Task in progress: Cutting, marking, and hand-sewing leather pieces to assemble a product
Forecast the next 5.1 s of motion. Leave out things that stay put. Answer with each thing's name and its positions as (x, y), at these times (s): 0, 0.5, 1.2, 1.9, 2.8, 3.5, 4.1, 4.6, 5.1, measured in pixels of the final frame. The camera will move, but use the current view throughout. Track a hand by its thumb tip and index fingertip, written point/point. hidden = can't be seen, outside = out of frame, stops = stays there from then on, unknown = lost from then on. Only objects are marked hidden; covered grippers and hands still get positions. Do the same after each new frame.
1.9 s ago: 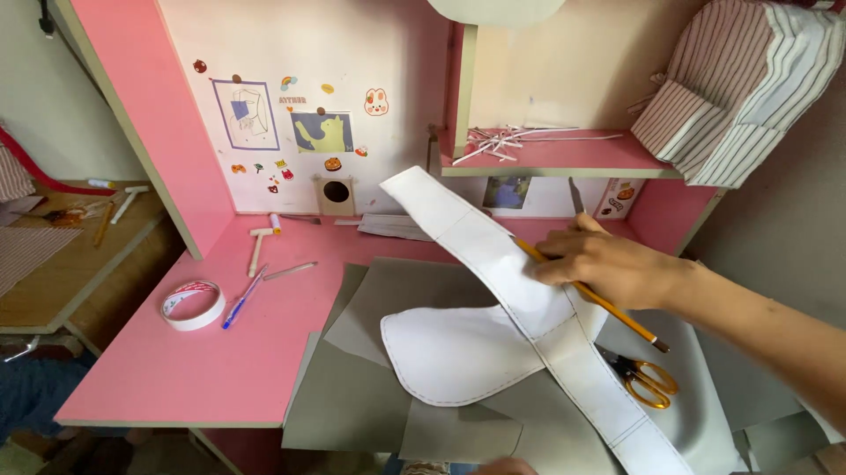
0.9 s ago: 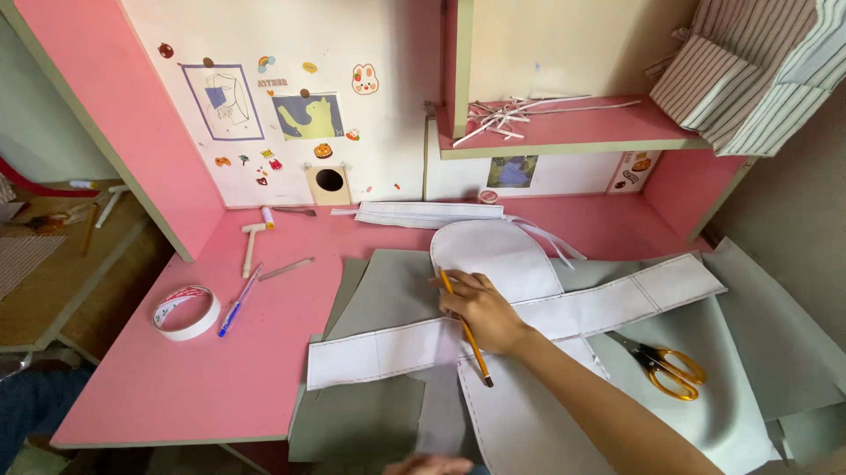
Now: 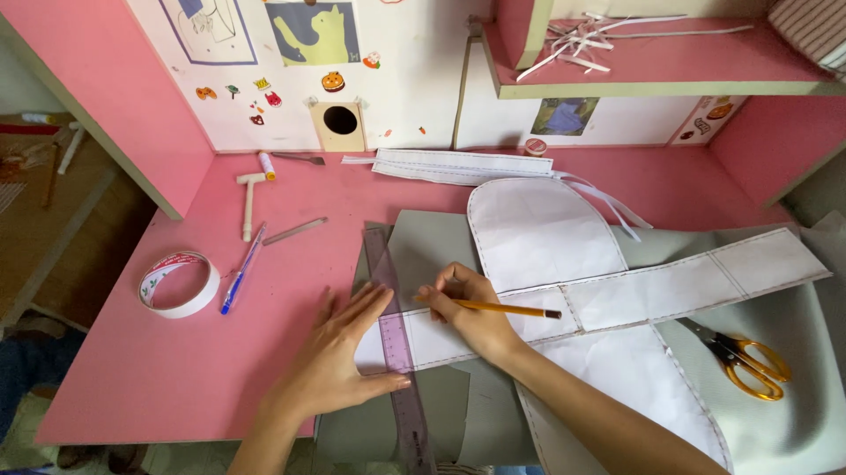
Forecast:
yellow pencil: (492, 307) (480, 258) (463, 269) (460, 273) (451, 305) (475, 361) (487, 361) (509, 345) (460, 304)
translucent pink ruler: (395, 346) (405, 348) (404, 346) (405, 354) (405, 354) (405, 354) (405, 354) (405, 354) (313, 288)
left hand: (407, 382)/(393, 294) (415, 388)/(397, 300) (412, 388)/(394, 298) (411, 388)/(394, 298) (410, 389)/(393, 301) (409, 391)/(394, 303) (409, 389)/(394, 301) (409, 389)/(395, 301) (304, 313)/(326, 279)
right hand: (425, 289)/(441, 293) (435, 274)/(436, 286) (417, 290)/(417, 302) (414, 292)/(413, 303) (407, 305)/(413, 313) (422, 348)/(428, 360) (431, 356)/(437, 370) (446, 343)/(445, 356) (440, 311)/(455, 346)

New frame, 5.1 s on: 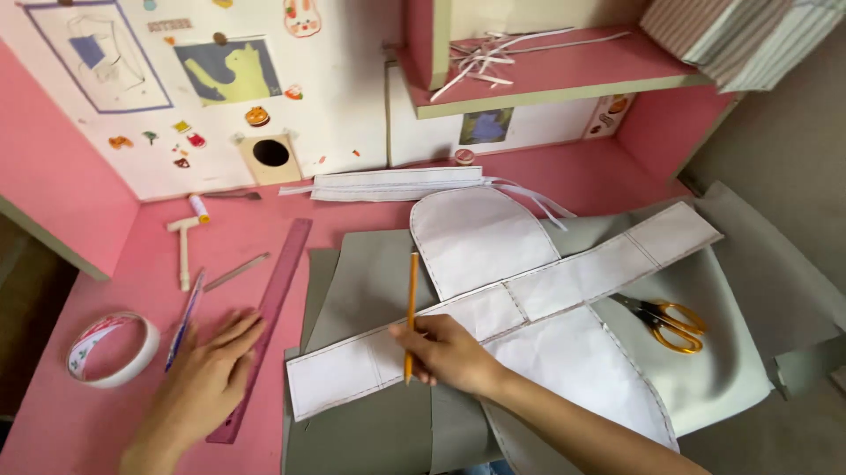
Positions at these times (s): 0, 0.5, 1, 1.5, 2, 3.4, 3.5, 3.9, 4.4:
yellow pencil: (411, 318) (303, 281) (278, 265) stops
translucent pink ruler: (264, 327) (290, 311) stops
sewing needle with thread: hidden hidden hidden hidden hidden (586, 284) (566, 274) (532, 286) (530, 291)
left hand: (258, 355)/(276, 315) (307, 301)/(309, 314) (376, 308)/(358, 258) (504, 402)/(503, 307) (512, 378)/(498, 311) (530, 242)/(512, 241) (526, 237)/(508, 237) (529, 260)/(516, 245) (532, 275)/(506, 275)
right hand: (393, 328)/(412, 359) (492, 311)/(511, 313) (688, 236)/(653, 201) (653, 218)/(636, 143) (633, 278)/(618, 223) (603, 271)/(590, 276) (577, 279)/(565, 282) (545, 297)/(528, 292) (541, 302)/(526, 299)

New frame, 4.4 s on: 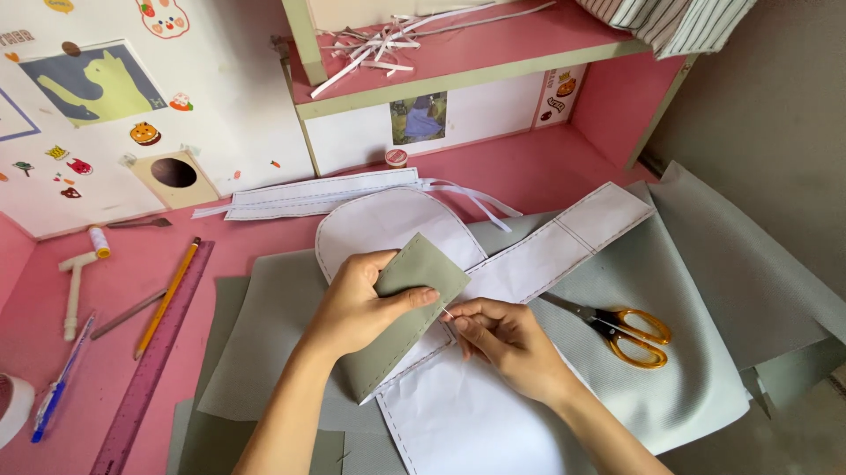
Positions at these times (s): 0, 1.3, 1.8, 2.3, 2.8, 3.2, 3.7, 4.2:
cross-shaped stitched leather piece, white and grey-green: (436, 330) (440, 339) (434, 342) (431, 338) (433, 340) (439, 330) (446, 318) (452, 315)
sewing needle with thread: (444, 311) (449, 331) (450, 338) (446, 339) (450, 332) (483, 304) hidden hidden
left hand: (438, 293)/(406, 297) (453, 301)/(401, 309) (443, 323)/(439, 306) (445, 317)/(407, 318) (440, 313)/(418, 314) (439, 305)/(418, 290) (472, 330)/(465, 308) (477, 321)/(468, 324)
right hand: (458, 324)/(442, 321) (463, 340)/(447, 335) (460, 338)/(448, 348) (460, 345)/(445, 342) (464, 340)/(446, 340) (486, 309)/(478, 316) (484, 306)/(490, 310) (486, 304)/(495, 306)

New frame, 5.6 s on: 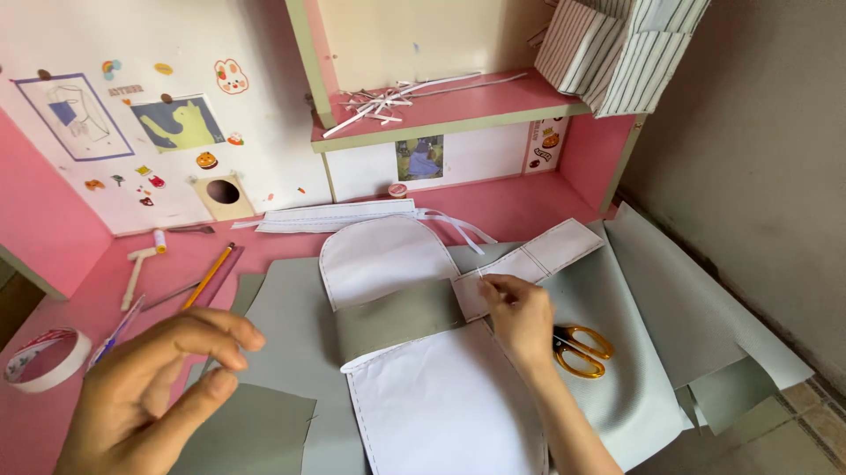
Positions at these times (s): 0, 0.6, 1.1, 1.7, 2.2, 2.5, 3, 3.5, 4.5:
cross-shaped stitched leather piece, white and grey-green: (423, 317) (423, 317) (423, 317) (413, 327) (413, 321) (402, 315) stops
left hand: (235, 368)/(242, 368) (324, 313)/(329, 305) (336, 273)/(339, 265) (388, 321)/(373, 308) (397, 290)/(371, 300) (397, 286)/(372, 295) (400, 288)/(375, 301) (400, 288)/(370, 308) (393, 277)/(368, 300)
right hand: (488, 283)/(484, 283) outside outside (525, 329)/(522, 329) (446, 316)/(435, 308) (424, 288)/(413, 285) (425, 290)/(411, 289) (423, 293)/(417, 300) (418, 291)/(409, 297)

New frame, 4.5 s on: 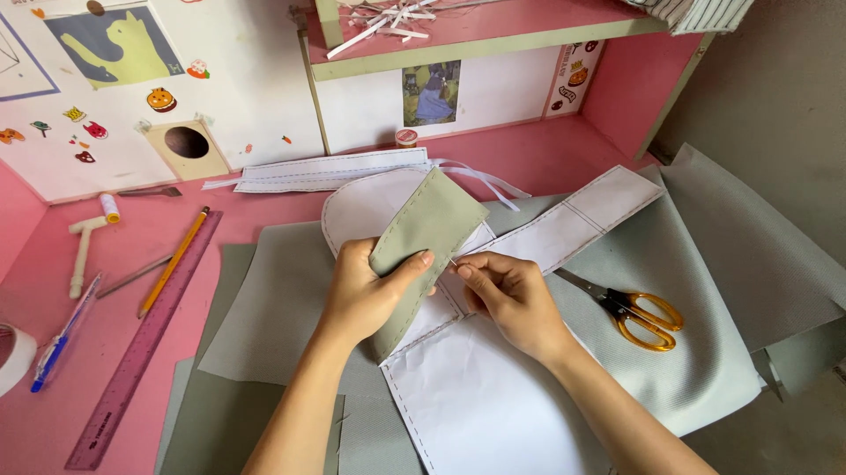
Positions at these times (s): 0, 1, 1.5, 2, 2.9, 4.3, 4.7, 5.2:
sewing needle with thread: (453, 263) (442, 277) (449, 268) (447, 270) (458, 262) (438, 279) (432, 303) (426, 292)
left hand: (441, 251)/(414, 282) (426, 251)/(402, 274) (433, 254)/(408, 279) (443, 252)/(416, 276) (275, 249)/(297, 268) (417, 241)/(398, 246) (419, 247)/(416, 248) (408, 234)/(407, 238)
right hand: (462, 266)/(450, 274) (450, 276)/(441, 290) (454, 272)/(445, 286) (454, 273)/(444, 286) (471, 267)/(458, 278) (447, 285)/(437, 299) (445, 307)/(434, 316) (442, 298)/(431, 311)

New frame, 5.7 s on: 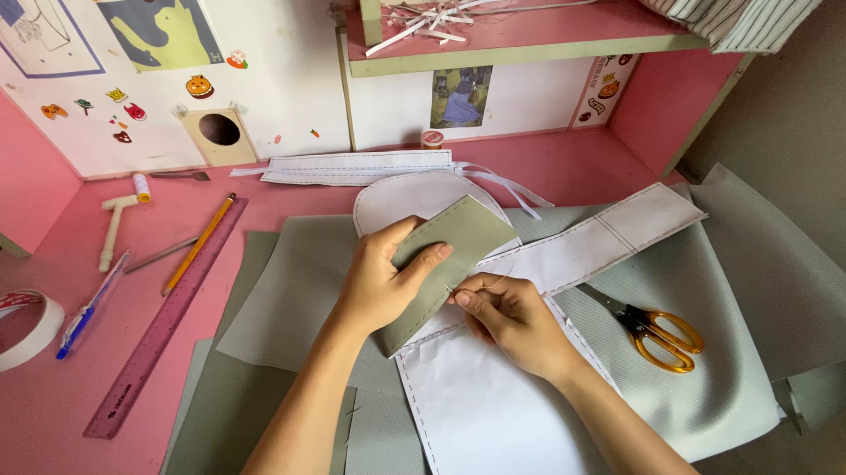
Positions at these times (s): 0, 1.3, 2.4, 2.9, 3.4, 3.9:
sewing needle with thread: (451, 292) (435, 355) (446, 292) (433, 323) (434, 311) (445, 294)
left hand: (443, 241)/(445, 233) (411, 217)/(405, 227) (448, 236)/(443, 243) (339, 194)/(353, 225) (297, 221)/(324, 244) (392, 211)/(371, 252)
right hand: (462, 296)/(451, 307) (445, 345)/(429, 346) (455, 299)/(443, 310) (445, 329)/(434, 337) (447, 318)/(435, 327) (458, 307)/(445, 317)

